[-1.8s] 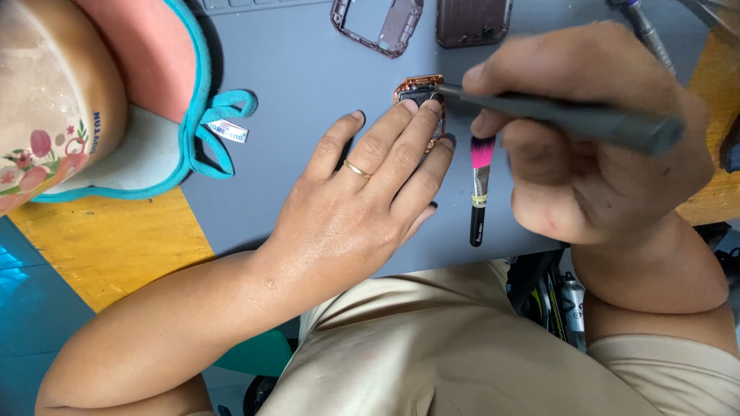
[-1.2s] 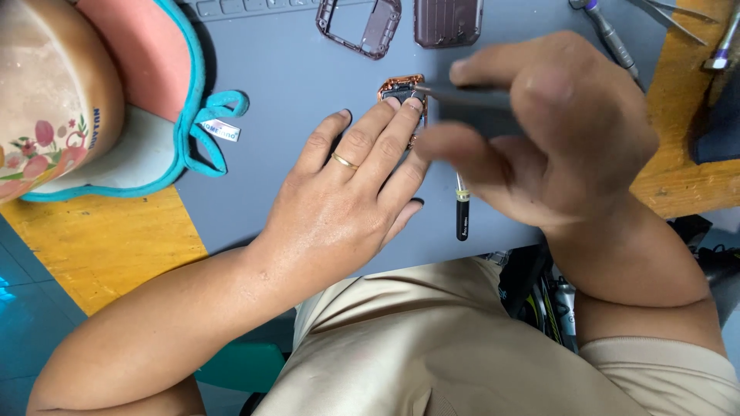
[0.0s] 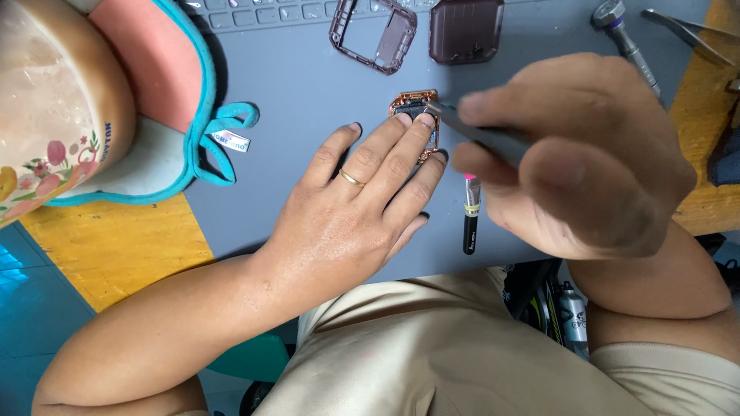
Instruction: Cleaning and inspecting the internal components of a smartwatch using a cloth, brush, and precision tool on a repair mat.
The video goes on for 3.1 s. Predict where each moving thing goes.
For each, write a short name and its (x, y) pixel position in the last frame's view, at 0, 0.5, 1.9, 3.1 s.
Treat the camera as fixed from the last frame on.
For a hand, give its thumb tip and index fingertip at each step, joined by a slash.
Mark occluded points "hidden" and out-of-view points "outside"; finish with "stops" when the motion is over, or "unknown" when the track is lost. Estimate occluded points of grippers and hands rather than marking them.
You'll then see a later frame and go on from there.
dark gray precision screwdriver: (495, 138) (507, 125) (513, 124) (523, 132)
right hand: (466, 156)/(542, 153) (474, 189)/(590, 120) (506, 133)/(613, 119) (472, 151)/(617, 136)

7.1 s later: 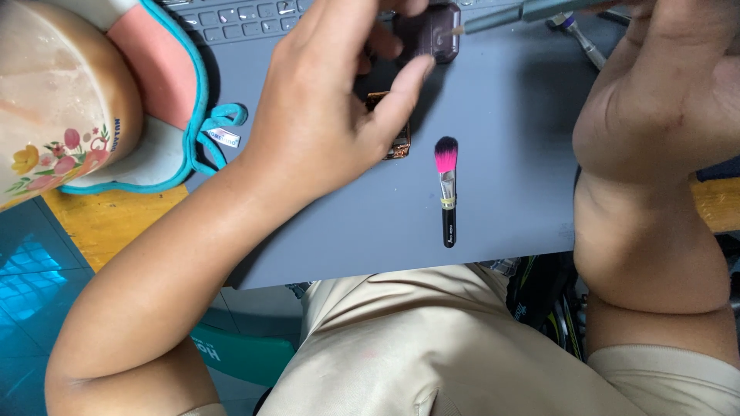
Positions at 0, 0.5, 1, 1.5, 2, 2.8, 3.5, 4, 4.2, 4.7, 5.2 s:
dark gray precision screwdriver: (553, 8) (557, 51) (551, 197) (529, 230) (514, 222) (453, 139) (440, 127) (453, 116) (426, 87) (414, 96) (404, 93)
copper smartwatch body with circuit board: (388, 125) (388, 125) (388, 125) (388, 125) (379, 116) (363, 102) (365, 97) (367, 98) (374, 98) (392, 107) (390, 110)
left hand: (416, 68)/(410, 18) (414, 91)/(403, 2) (364, 120)/outside (365, 115)/outside (380, 149)/(404, 2) (380, 181)/(401, 155) (374, 162)/(409, 134) (379, 161)/(407, 137) (391, 164)/(410, 138) (418, 200)/(417, 149) (418, 201)/(418, 145)
right hand: outside (692, 30)/(615, 18) (626, 178)/(570, 222) (564, 271)/(647, 303) (543, 277)/(638, 292) (465, 189)/(470, 121) (454, 175)/(460, 108) (440, 145)/(443, 97) (449, 125)/(440, 80) (412, 115)/(427, 94) (424, 106)/(413, 87)

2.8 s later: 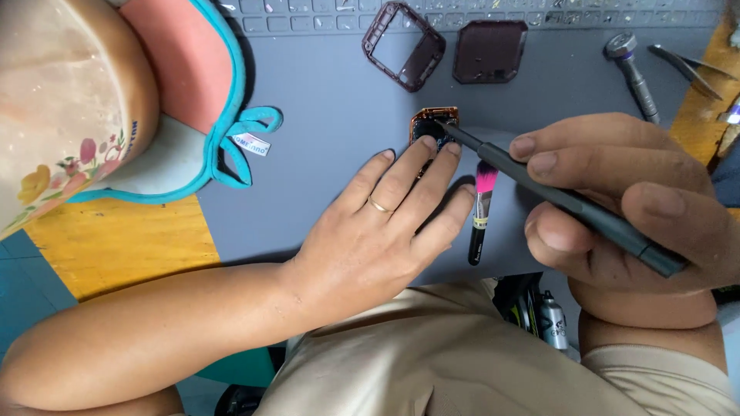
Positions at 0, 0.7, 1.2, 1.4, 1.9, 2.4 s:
dark gray precision screwdriver: (557, 195) (545, 181) (546, 165) (549, 144) (544, 156) (541, 155)
left hand: (438, 218)/(463, 191) (434, 197)/(475, 170) (438, 196)/(469, 172) (449, 199)/(472, 173) (456, 229)/(467, 180) (455, 230)/(469, 176)
right hand: (543, 239)/(630, 200) (537, 225)/(611, 181) (518, 189)/(545, 147) (543, 174)/(632, 165) (520, 169)/(587, 167) (536, 160)/(595, 168)

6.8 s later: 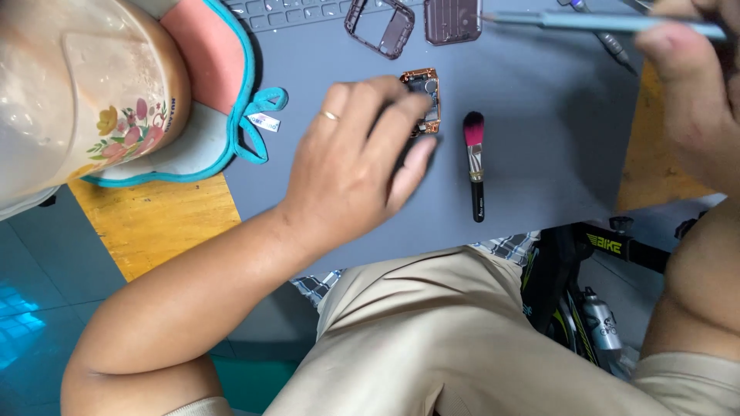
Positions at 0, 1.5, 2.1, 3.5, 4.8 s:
copper smartwatch body with circuit board: (421, 102) (432, 97) (438, 100) stops
left hand: (431, 139)/(428, 98) (429, 95)/(439, 77) (432, 98)/(440, 87) (433, 104)/(440, 94) (432, 108)/(445, 102)

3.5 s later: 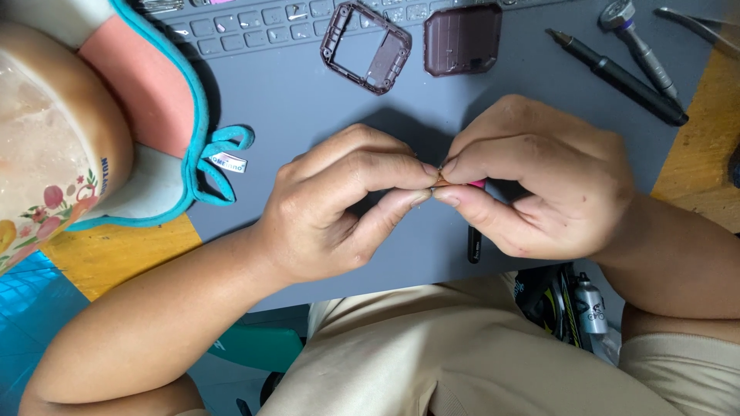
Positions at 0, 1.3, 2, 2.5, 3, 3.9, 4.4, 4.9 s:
dark gray precision screwdriver: (619, 76) (619, 76) (619, 76) (604, 88) (642, 115) (566, 172) (588, 145) (556, 292)
copper smartwatch body with circuit board: (435, 180) (434, 182) (398, 171) (402, 193) (405, 186) (401, 192) (375, 174) (370, 182)
left hand: (420, 187)/(430, 176) (418, 195)/(435, 187) (399, 202)/(386, 139) (407, 221)/(397, 175) (397, 231)/(393, 149) (397, 205)/(420, 159) (370, 182)/(392, 137) (371, 187)/(383, 158)
right hand: (440, 181)/(448, 167) (441, 192)/(449, 189) (578, 118)/(605, 80) (622, 96)/(624, 68) (634, 107)/(641, 52) (521, 154)/(489, 145) (616, 157)/(593, 146) (522, 238)/(508, 203)

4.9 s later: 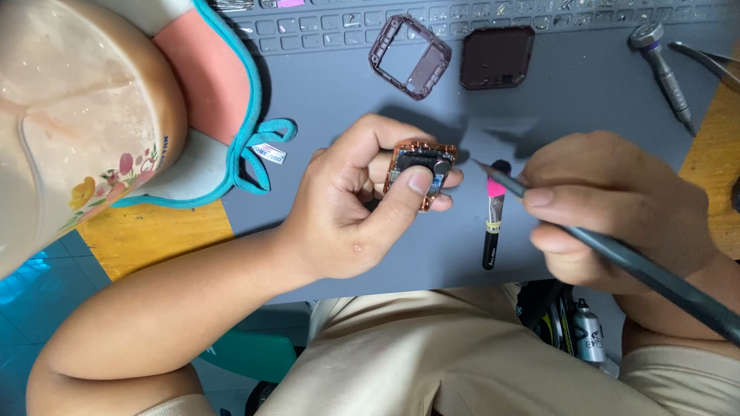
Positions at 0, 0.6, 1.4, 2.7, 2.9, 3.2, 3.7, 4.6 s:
dark gray precision screwdriver: (607, 248) (571, 252) (582, 258) (564, 259) (561, 263) (557, 263) (552, 261) (556, 252)
copper smartwatch body with circuit board: (421, 171) (427, 169) (438, 167) (437, 176) (437, 177) (435, 173) (437, 175) (435, 182)
left hand: (423, 174)/(432, 151) (433, 179)/(440, 138) (442, 182)/(452, 135) (439, 182)/(439, 161) (442, 183)/(441, 162) (440, 180)/(439, 155) (444, 184)/(440, 157) (444, 191)/(438, 163)
right hand: (553, 230)/(541, 200) (511, 230)/(514, 204) (499, 221)/(513, 196) (508, 257)/(520, 233) (510, 264)/(521, 235) (514, 251)/(510, 233) (509, 261)/(518, 237) (522, 267)/(518, 226)

